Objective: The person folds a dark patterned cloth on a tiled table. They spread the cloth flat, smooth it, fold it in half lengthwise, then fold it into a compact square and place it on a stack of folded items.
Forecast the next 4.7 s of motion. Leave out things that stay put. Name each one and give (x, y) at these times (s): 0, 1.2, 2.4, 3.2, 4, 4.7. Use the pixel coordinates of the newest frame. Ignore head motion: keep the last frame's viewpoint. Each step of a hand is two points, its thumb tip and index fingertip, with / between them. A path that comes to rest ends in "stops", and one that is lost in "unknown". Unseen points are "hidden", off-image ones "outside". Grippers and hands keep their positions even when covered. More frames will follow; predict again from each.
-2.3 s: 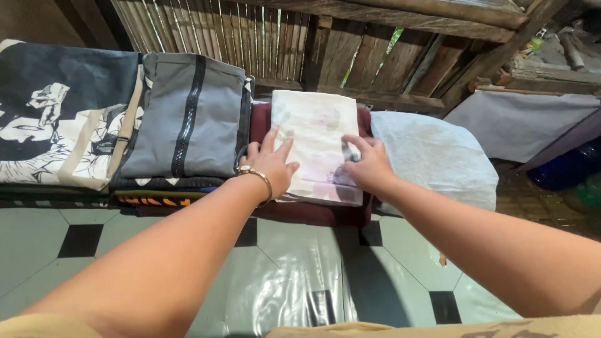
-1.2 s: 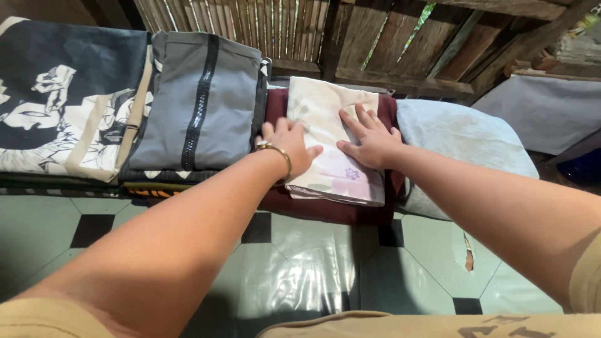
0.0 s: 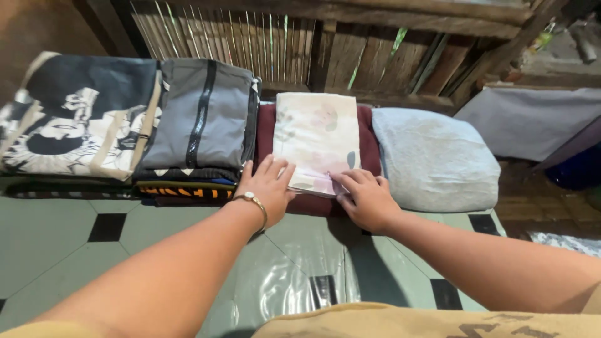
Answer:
left hand: (292, 194)/(293, 163) outside outside outside outside unknown
right hand: (342, 199)/(334, 177) outside/(292, 310) outside outside outside outside

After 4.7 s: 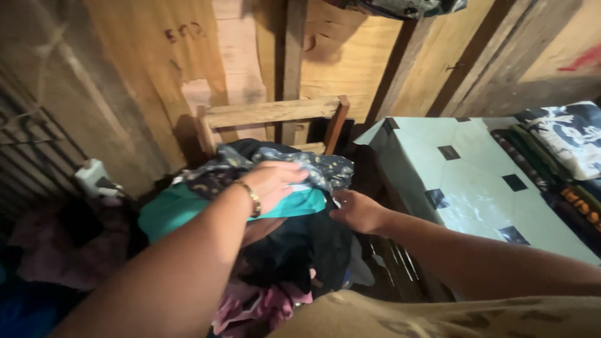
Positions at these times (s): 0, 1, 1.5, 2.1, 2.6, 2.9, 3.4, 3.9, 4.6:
dark moon-and-star patterned pants: (268, 167) (367, 190) (454, 208) (510, 289) (560, 317) (560, 337) outside outside outside
left hand: (303, 172)/(306, 166) (327, 184)/(328, 175) (390, 231)/(389, 232) (511, 259)/(505, 256) (590, 243)/outside outside (524, 214)/(530, 222) (579, 321)/(586, 294) (555, 301)/(583, 293)
right hand: (332, 214)/(333, 194) (395, 156)/(379, 160) (536, 189)/(503, 186) outside outside outside outside outside outside

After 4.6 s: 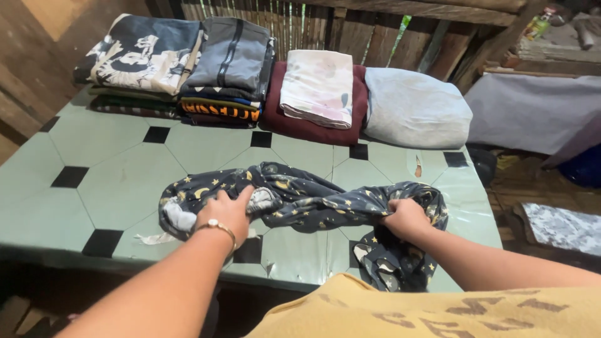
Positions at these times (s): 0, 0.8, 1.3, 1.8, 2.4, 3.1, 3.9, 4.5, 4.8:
dark moon-and-star patterned pants: (324, 204) (310, 209) (303, 186) (309, 177) (305, 183) (281, 183) (301, 176) (293, 175) (275, 173)
left hand: (247, 218)/(250, 187) (180, 188)/(178, 201) (149, 134)/(170, 134) (168, 169)/(181, 183) (188, 175)/(204, 176) (172, 192)/(173, 195) (175, 154)/(179, 151) (173, 131)/(172, 131) (124, 125)/(147, 142)
right hand: (379, 220)/(388, 216) (421, 203)/(419, 205) (425, 159)/(408, 150) (417, 177)/(399, 167) (401, 151)/(371, 150) (368, 163)/(366, 169) (418, 166)/(421, 150) (322, 185)/(321, 189) (327, 168)/(320, 173)

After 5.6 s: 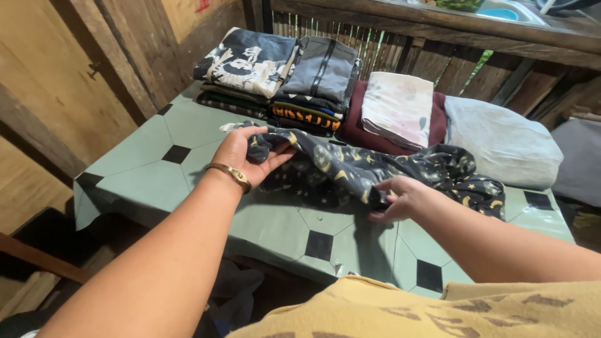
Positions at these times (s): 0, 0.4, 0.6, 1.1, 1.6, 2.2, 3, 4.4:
dark moon-and-star patterned pants: (357, 174) (339, 170) (342, 167) (356, 175) (360, 171) (362, 160) (347, 201) (302, 188)
left hand: (263, 129)/(274, 130) (234, 123)/(253, 133) (232, 125)/(244, 127) (253, 133)/(265, 139) (272, 130)/(281, 133) (266, 127)/(265, 137) (241, 194)/(235, 169) (273, 180)/(276, 160)
right hand: (380, 188)/(381, 198) (420, 164)/(407, 154) (466, 135)/(449, 125) (462, 153)/(444, 149) (477, 153)/(462, 150) (495, 167)/(487, 158) (432, 226)/(419, 232) (420, 228)/(409, 215)

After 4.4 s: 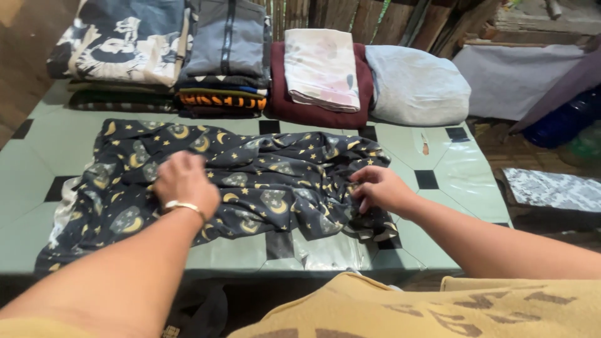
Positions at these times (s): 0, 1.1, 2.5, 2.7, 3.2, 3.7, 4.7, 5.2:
dark moon-and-star patterned pants: (239, 183) (253, 175) (259, 170) (257, 171) (244, 173) (220, 171) (241, 184) (219, 185)
left hand: (202, 184)/(199, 159) (292, 138)/(281, 100) (306, 108)/(303, 95) (299, 95)/(303, 96) (298, 75)/(282, 31) (285, 163)/(287, 162) (272, 148)/(268, 147) (218, 151)/(210, 152)
right hand: (368, 189)/(355, 178) (377, 96)/(378, 95) (357, 87)/(350, 76) (333, 121)/(321, 97) (351, 93)/(347, 85) (351, 173)/(350, 154) (442, 174)/(447, 180) (432, 148)/(427, 151)

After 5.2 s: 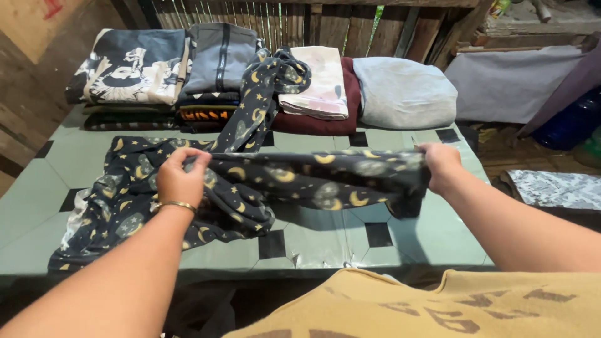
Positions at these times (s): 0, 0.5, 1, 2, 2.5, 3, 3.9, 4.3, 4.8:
dark moon-and-star patterned pants: (211, 188) (221, 184) (225, 183) (222, 198) (232, 190) (241, 187) (236, 165) (229, 180) (218, 192)
left hand: (209, 156)/(202, 157) (224, 153)/(217, 158) (206, 128)/(202, 138) (246, 164)/(240, 161) (241, 183)/(239, 174) (255, 166)/(252, 159) (209, 104)/(214, 106) (234, 136)/(236, 128) (214, 177)/(223, 166)
right hand: (419, 148)/(415, 151) (395, 215)/(397, 205) (431, 162)/(431, 167) (408, 204)/(415, 207) (451, 161)/(452, 163) (479, 162)/(475, 154) (492, 127)/(490, 123) (413, 179)/(409, 176) (393, 211)/(395, 204)

